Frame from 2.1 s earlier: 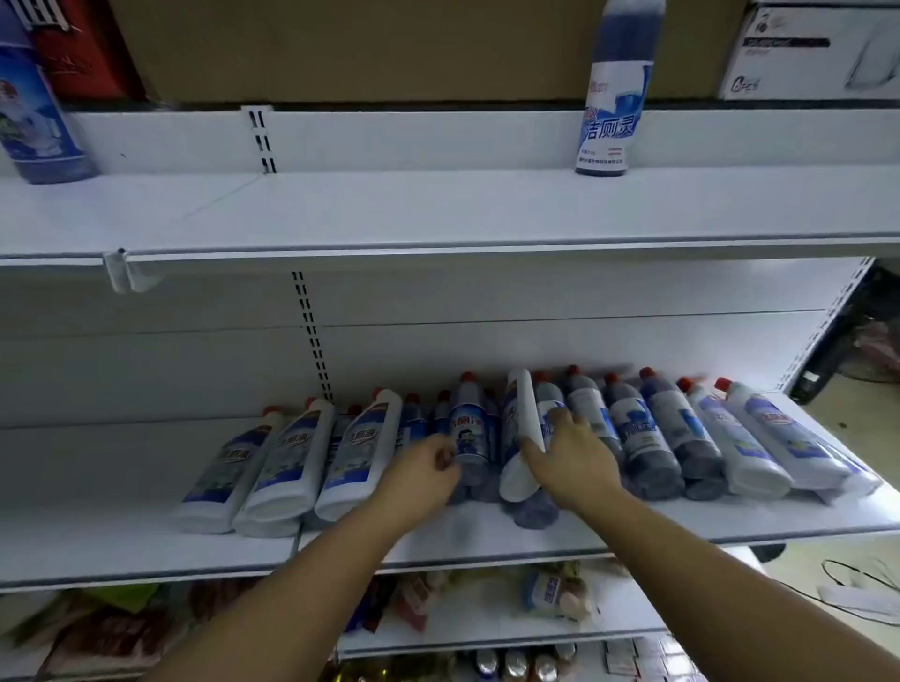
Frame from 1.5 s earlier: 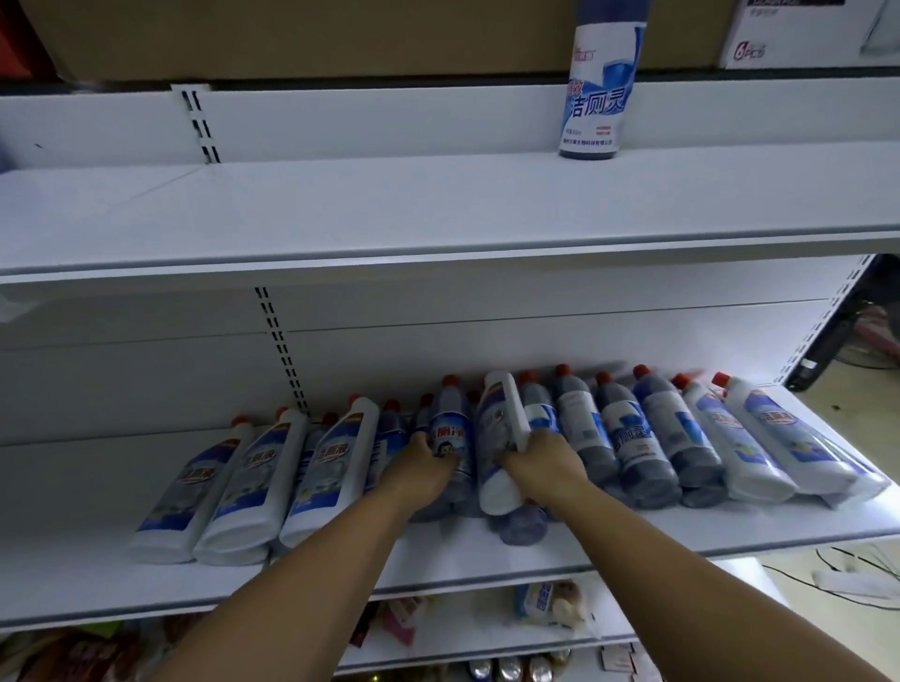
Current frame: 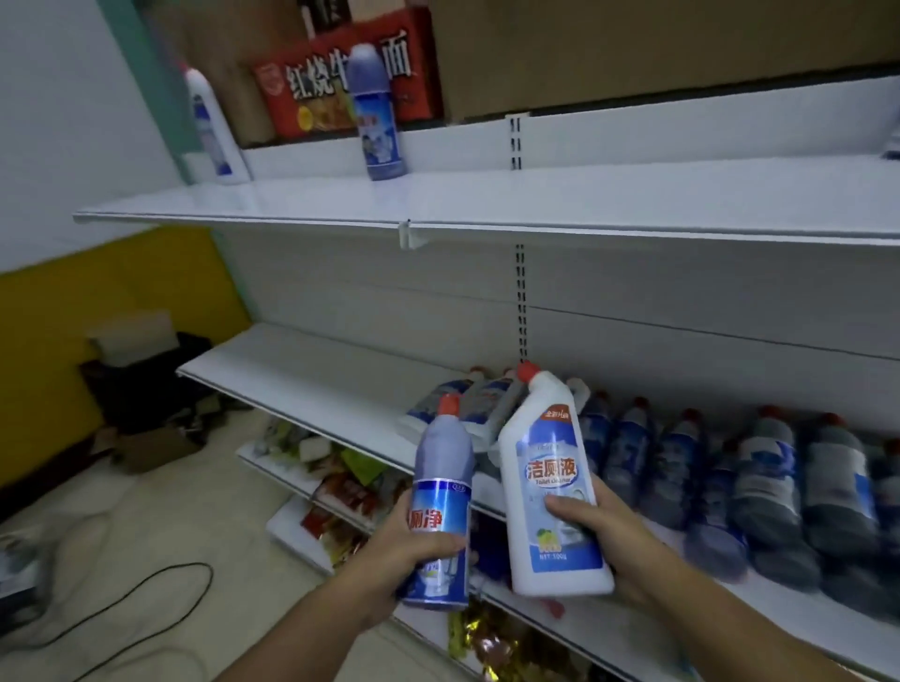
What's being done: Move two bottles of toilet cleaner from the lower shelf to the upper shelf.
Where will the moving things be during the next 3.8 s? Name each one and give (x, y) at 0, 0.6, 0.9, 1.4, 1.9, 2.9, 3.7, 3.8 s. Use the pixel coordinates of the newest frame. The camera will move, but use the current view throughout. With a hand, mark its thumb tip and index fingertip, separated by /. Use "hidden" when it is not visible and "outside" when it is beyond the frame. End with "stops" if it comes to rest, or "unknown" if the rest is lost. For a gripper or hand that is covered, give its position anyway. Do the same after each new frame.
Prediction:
purple toilet cleaner bottle with blue label: (440, 509) (223, 442) (145, 284) (192, 31) (295, 55) (354, 125) (359, 120) (359, 120)
white angled-neck toilet cleaner bottle: (551, 488) (299, 439) (226, 283) (305, 3) (303, 15) (327, 77) (136, 96) (121, 102)
left hand: (472, 552)/(448, 500) (249, 490)/(252, 431) (163, 350)/(176, 273) (229, 59)/(190, 18) (305, 58)/(286, 39) (330, 111)/(349, 123) (107, 128)/(139, 147) (102, 131)/(138, 151)
right hand: (537, 512)/(538, 480) (268, 476)/(313, 419) (193, 349)/(271, 288) (301, 33)/(328, 5) (313, 38)/(327, 13) (326, 96)/(355, 76) (123, 107)/(147, 86) (112, 114)/(131, 94)

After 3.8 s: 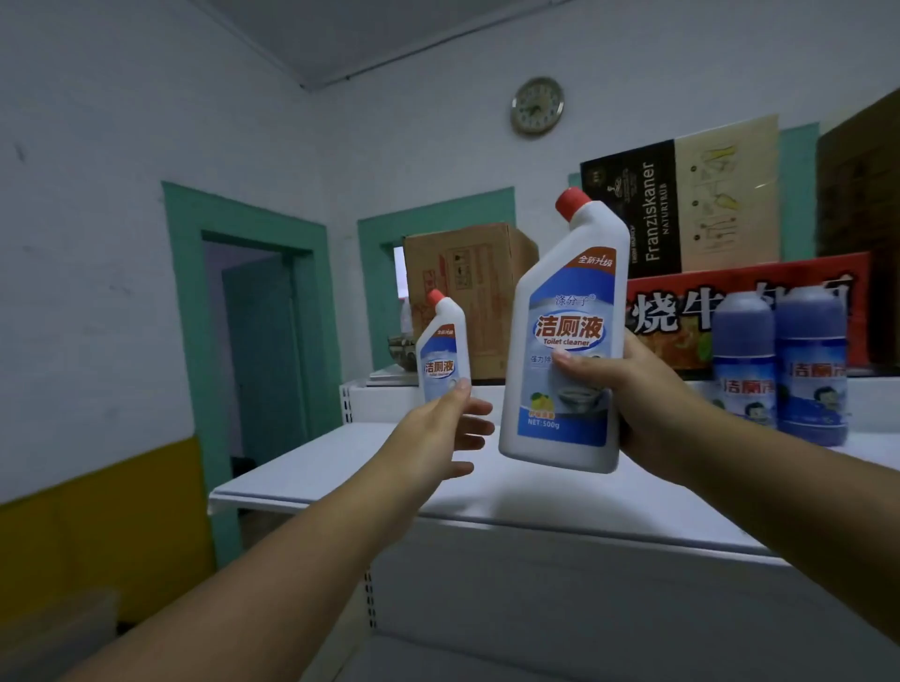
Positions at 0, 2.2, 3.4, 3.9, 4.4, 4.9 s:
white angled-neck toilet cleaner bottle: (565, 340) hidden (442, 407) hidden hidden hidden

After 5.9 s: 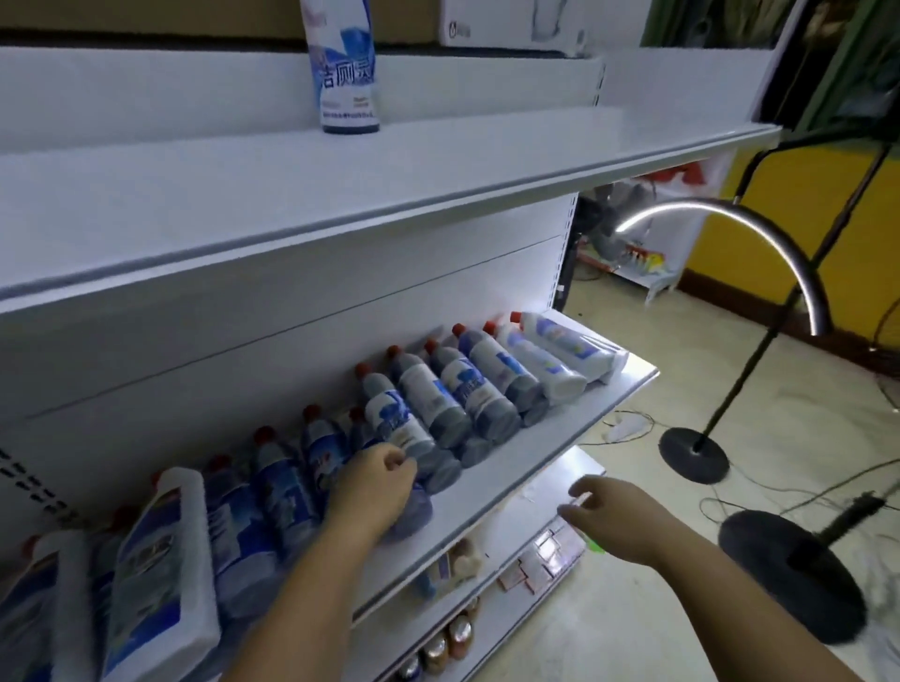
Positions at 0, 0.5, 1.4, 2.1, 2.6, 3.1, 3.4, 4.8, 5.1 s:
dark blue toilet cleaner bottle with white label: (395, 419) (391, 415) (360, 476) (507, 530) outside outside outside (235, 36) (235, 36)
dark blue toilet cleaner bottle with white label: (429, 397) (429, 397) (455, 384) (592, 476) (677, 25) outside outside (354, 39) (354, 39)
left hand: (409, 457)/(411, 459) (435, 413)/(393, 429) (402, 464)/(393, 459) (613, 604)/(542, 514) outside outside outside (509, 387)/(518, 400) (477, 390)/(457, 389)
right hand: (557, 501)/(566, 487) (473, 388)/(472, 391) (484, 372)/(454, 390) (674, 495)/(560, 499) outside outside outside (561, 300)/(566, 318) (527, 372)/(521, 357)

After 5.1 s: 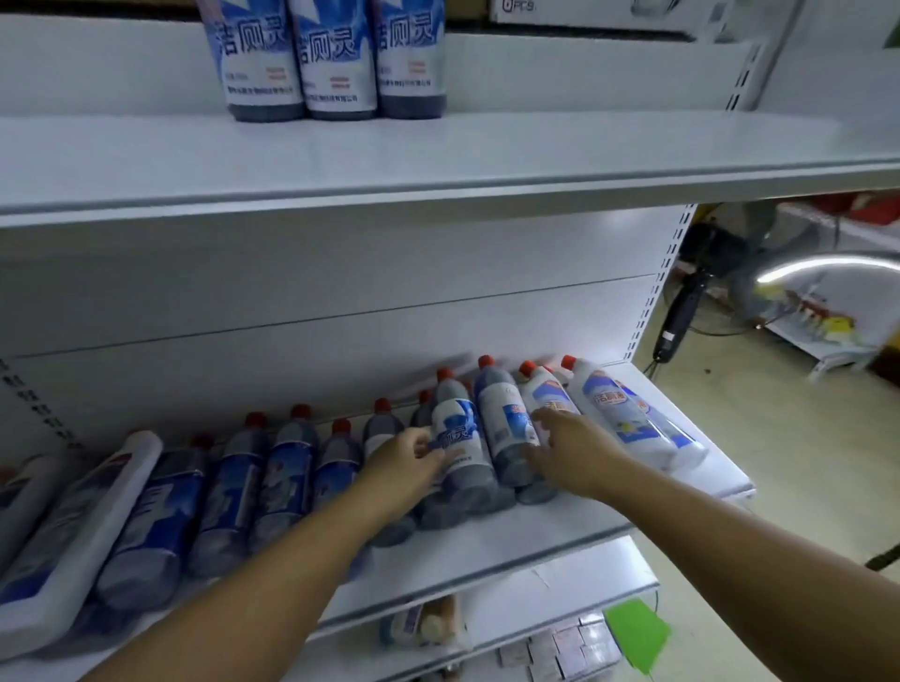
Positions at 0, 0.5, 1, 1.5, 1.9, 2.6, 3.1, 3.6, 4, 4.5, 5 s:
dark blue toilet cleaner bottle with white label: (460, 440) (460, 438) (433, 444) (416, 528) (414, 574) outside outside outside outside outside outside
dark blue toilet cleaner bottle with white label: (505, 419) (488, 417) (471, 444) (624, 618) hidden outside outside outside outside outside outside
left hand: (449, 445)/(437, 435) (486, 438)/(456, 437) (438, 436)/(446, 453) (395, 517)/(419, 489) (334, 584)/(430, 512) outside outside (263, 115)/(241, 33) (235, 119)/(223, 57) (61, 384)/(122, 393) (345, 535)/(323, 532)
right hand: (522, 441)/(528, 418) (504, 425)/(515, 408) (575, 494)/(599, 449) (612, 604)/(547, 512) unknown

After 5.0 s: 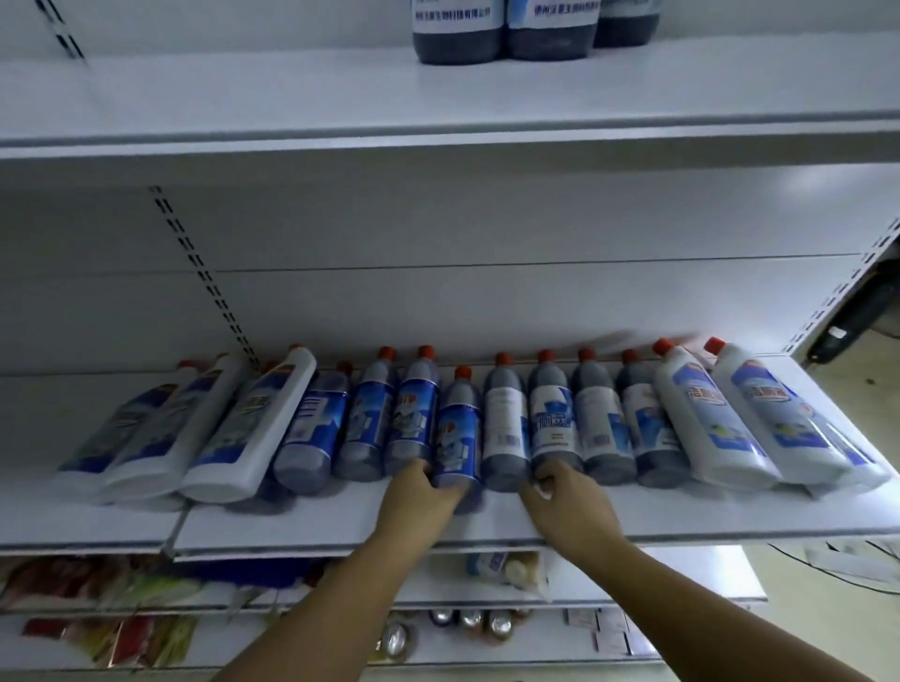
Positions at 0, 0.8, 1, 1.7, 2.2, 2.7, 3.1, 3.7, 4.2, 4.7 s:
purple toilet cleaner bottle with blue label: (457, 433) (460, 461) (456, 489) (451, 605) hidden outside outside hidden outside outside
dark blue toilet cleaner bottle with white label: (505, 423) (509, 449) (513, 475) (590, 427) outside outside (571, 16) outside outside hidden
left hand: (465, 474)/(444, 467) (475, 455)/(468, 475) (476, 501)/(471, 504) outside/(472, 538) unknown
right hand: (521, 478)/(533, 469) (507, 453)/(502, 470) (497, 491)/(496, 493) outside/(572, 556) unknown

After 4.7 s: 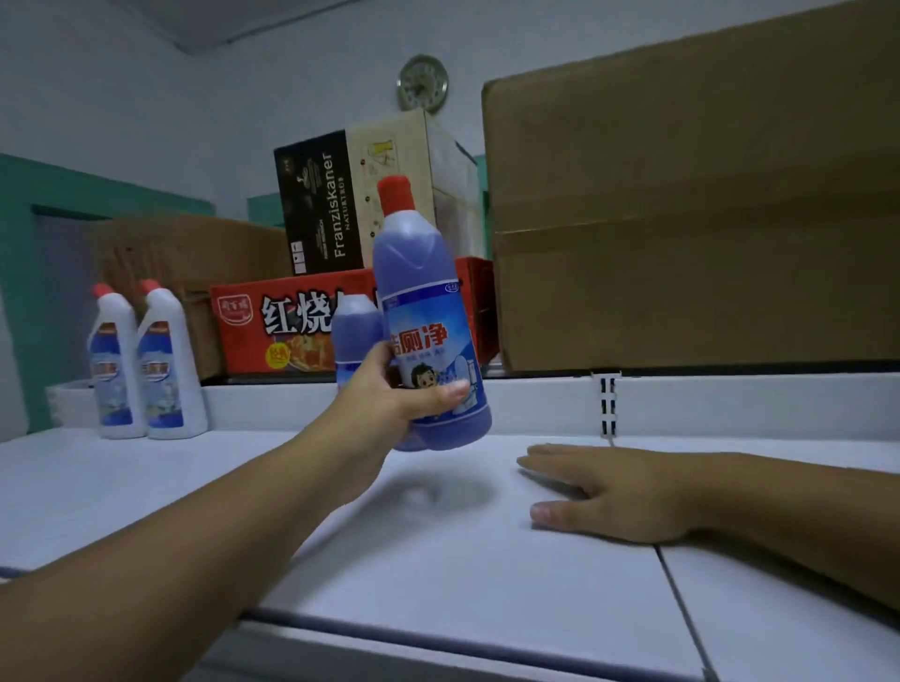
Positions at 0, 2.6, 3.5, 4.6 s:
purple toilet cleaner bottle with blue label: (427, 321) (462, 389) stops
left hand: (472, 390)/(440, 342) outside outside unknown
right hand: (525, 511)/(510, 450) outside outside outside

